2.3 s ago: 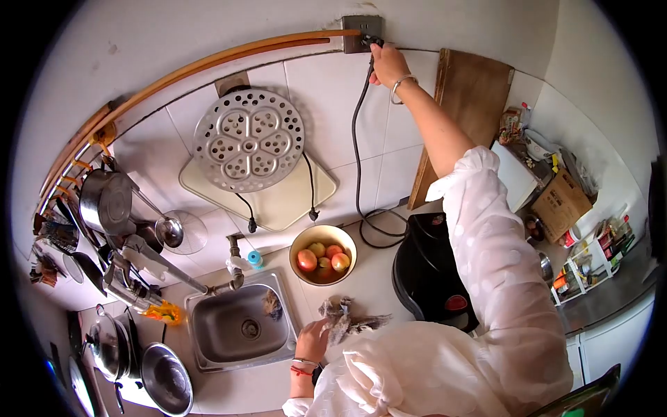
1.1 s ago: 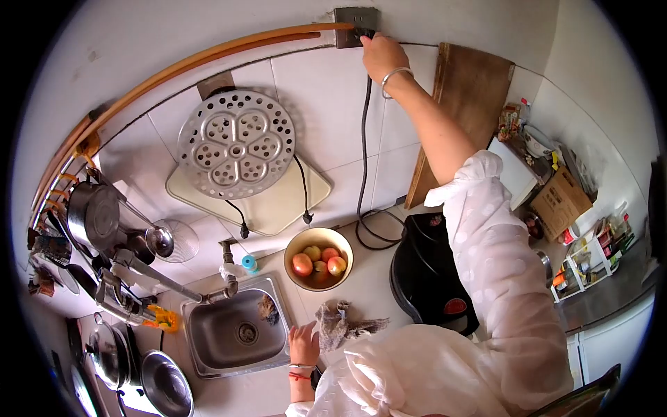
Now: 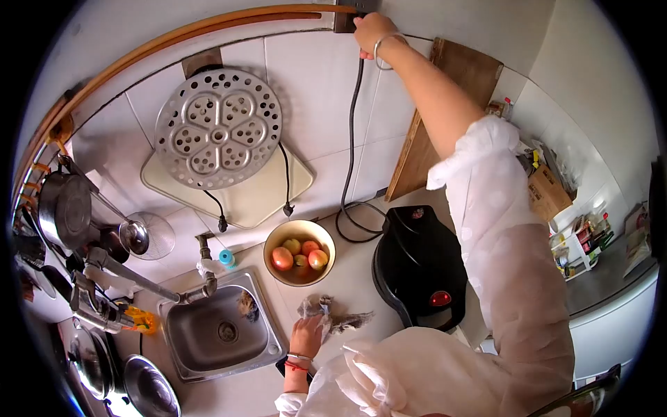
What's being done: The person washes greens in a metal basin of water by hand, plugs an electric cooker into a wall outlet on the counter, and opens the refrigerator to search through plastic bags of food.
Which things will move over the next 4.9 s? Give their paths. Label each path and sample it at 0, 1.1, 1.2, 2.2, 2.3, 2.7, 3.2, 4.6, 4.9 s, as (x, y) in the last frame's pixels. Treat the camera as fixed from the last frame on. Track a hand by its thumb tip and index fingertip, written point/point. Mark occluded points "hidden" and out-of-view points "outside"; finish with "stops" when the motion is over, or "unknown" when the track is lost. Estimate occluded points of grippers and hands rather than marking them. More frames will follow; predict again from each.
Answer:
black power plug with cord: (360, 19) (425, 50) (425, 50) hidden hidden hidden hidden hidden hidden
silver refrigerator door: hidden (601, 335) (601, 335) (617, 333) (616, 338) hidden hidden hidden hidden
left hand: (321, 327)/(320, 317) (446, 356)/(452, 342) (478, 363)/(485, 350) (521, 330)/(521, 327) (524, 325)/(524, 324) (544, 345)/(553, 339) (557, 385)/(564, 384) (542, 378)/(541, 380) (544, 380)/(543, 381)
right hand: (354, 25)/(356, 41) (495, 381)/(491, 381) (503, 393)/(501, 391) (568, 340)/(567, 340) (567, 345)/(565, 345) (557, 394)/(557, 388) outside (574, 374)/(574, 372) (575, 373)/(576, 370)

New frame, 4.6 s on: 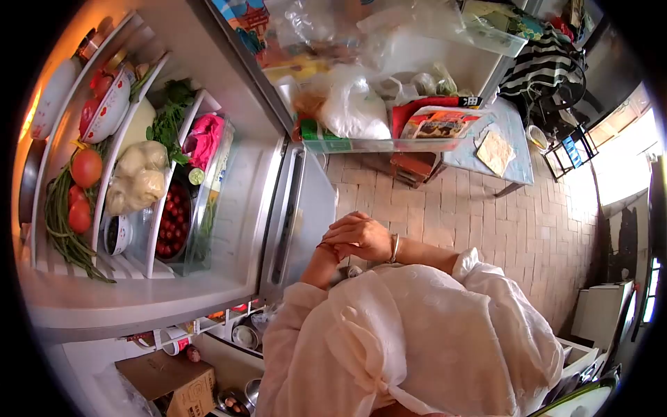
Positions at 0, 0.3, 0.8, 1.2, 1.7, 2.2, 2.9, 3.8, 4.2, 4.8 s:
white plastic bag with red print: (396, 90) (396, 90) (396, 90) (396, 90) (396, 90) (396, 90) (385, 96) (391, 91) (398, 81) (423, 87)
knotted bag of white powder: (352, 109) (352, 109) (352, 109) (352, 109) (352, 109) (352, 109) (352, 109) (348, 118) (344, 119) (374, 103)
red food packets: (438, 119) (438, 119) (438, 119) (438, 119) (438, 119) (448, 132) (432, 124) stops
left hand: (350, 251)/(349, 242) (352, 247)/(351, 237) (358, 229)/(355, 219) (331, 214)/(326, 201) (414, 127)/(416, 86) (424, 166)/(438, 143) (392, 148)/(379, 114) (318, 107)/(306, 97) (311, 103)/(295, 97) (379, 112)/(366, 87)
right hand: (340, 250)/(333, 244) (335, 244)/(326, 240) (321, 243)/(314, 241) (371, 198)/(359, 192) (477, 125)/(486, 93) (482, 159)/(472, 140) (399, 111)/(380, 85) (424, 62)/(423, 61) (424, 40)/(427, 48) (475, 49)/(481, 59)

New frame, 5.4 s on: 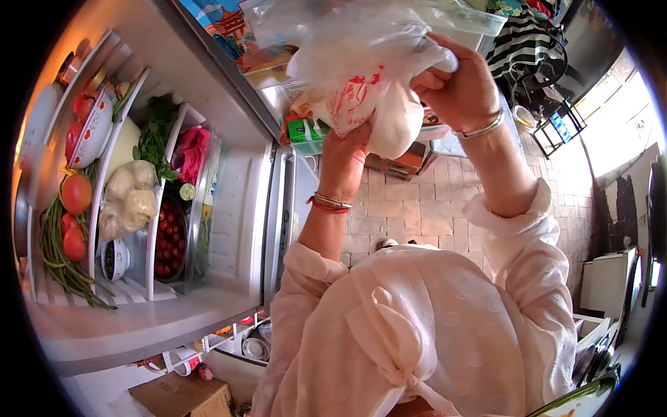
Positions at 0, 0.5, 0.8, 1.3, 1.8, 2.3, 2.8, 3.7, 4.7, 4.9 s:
white plastic bag with red print: (373, 85) (474, 70) (429, 57) (361, 58) (409, 42) hidden hidden hidden hidden hidden
knotted bag of white powder: (360, 106) (362, 111) (361, 110) (306, 112) hidden hidden hidden (343, 65) stops
red food packets: (432, 125) (432, 125) (432, 125) (432, 125) (432, 125) (432, 125) (432, 125) (432, 125) (415, 61) (404, 35)
clear plastic bag with blue print: (276, 23) (276, 23) (276, 23) (276, 23) (276, 23) (276, 23) (276, 23) (306, 7) outside outside
left hand: (365, 122)/(363, 101) (370, 103)/(349, 76) (358, 94)/(346, 81) (268, 100)/(262, 97) (256, 111)/(259, 102) (277, 110)/(269, 105) (343, 99)/(327, 91) (343, 30)/(342, 7) (349, 24)/(356, 6) (335, 26)/(351, 5)
right hand: (437, 34)/(444, 49) (524, 35)/(515, 30) (495, 9)/(479, 5) (378, 35)/(369, 24) (367, 84)/(357, 71) (371, 90)/(361, 83) (398, 78)/(395, 74) outside (427, 49)/(427, 52) (425, 30)/(423, 29)

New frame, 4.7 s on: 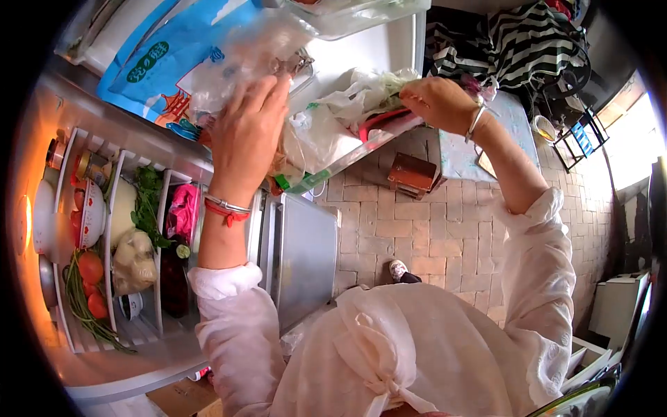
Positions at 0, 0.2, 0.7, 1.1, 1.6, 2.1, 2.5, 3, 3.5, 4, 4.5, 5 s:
red food packets: (391, 123) (377, 87) stops
clear plastic bag with blue print: (250, 65) (249, 63) (207, 121) (279, 209) outside (243, 42) (263, 5) (252, 20) stops
blue printed food pouch: (172, 65) (172, 65) (172, 65) (172, 65) (212, 61) (297, 132) (235, 60) (232, 102) (212, 60) stops
white plastic bag of food with long handles: hidden hidden hidden hidden hidden hidden hidden hidden (339, 66) (365, 71) (348, 67) (334, 68)
small greenish plastic bag: (394, 89) (394, 89) (394, 89) (394, 89) (394, 89) (394, 89) (394, 89) (394, 89) (393, 70) (392, 63) (371, 68) hidden
left hand: (284, 108)/(288, 81) (270, 112)/(282, 82) (229, 171)/(226, 154) (263, 261)/(262, 256) (169, 93)/(134, 81) (242, 151)/(237, 144) (178, 93)/(160, 95) (195, 96)/(148, 75) (345, 120)/(359, 99) (343, 76)/(342, 72) (335, 63)/(328, 55) (349, 89)/(309, 64)
right hand: (408, 103)/(411, 103) (403, 79)/(402, 74) (371, 69)/(360, 65) (283, 203)/(264, 172) outside (236, 18)/(218, 8) (255, 44)/(248, 31) outside (367, 71)/(365, 62) (400, 55)/(391, 55) (378, 91)/(382, 79) (348, 57)/(353, 52)

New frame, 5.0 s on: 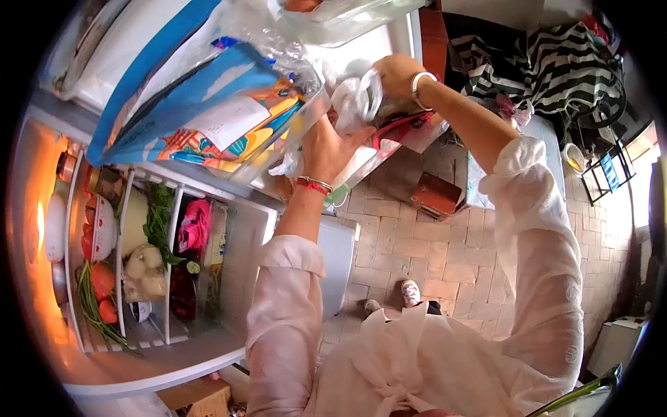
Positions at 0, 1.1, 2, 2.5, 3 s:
silver refrigerator door: (261, 57) (261, 57) (261, 57) (329, 80) (347, 83)
white plastic bag of food with long handles: (356, 99) (365, 72) (345, 156) (260, 244) (189, 298)
left hand: (371, 129)/(327, 94) (368, 135)/(332, 110) (325, 189)/(299, 175) (257, 269)/(239, 248) (208, 320)/(187, 301)
right hand: (375, 82)/(381, 76) (402, 16)/(378, 20) (488, 83)/(485, 72) (435, 74)/(427, 73) (463, 105)/(458, 92)

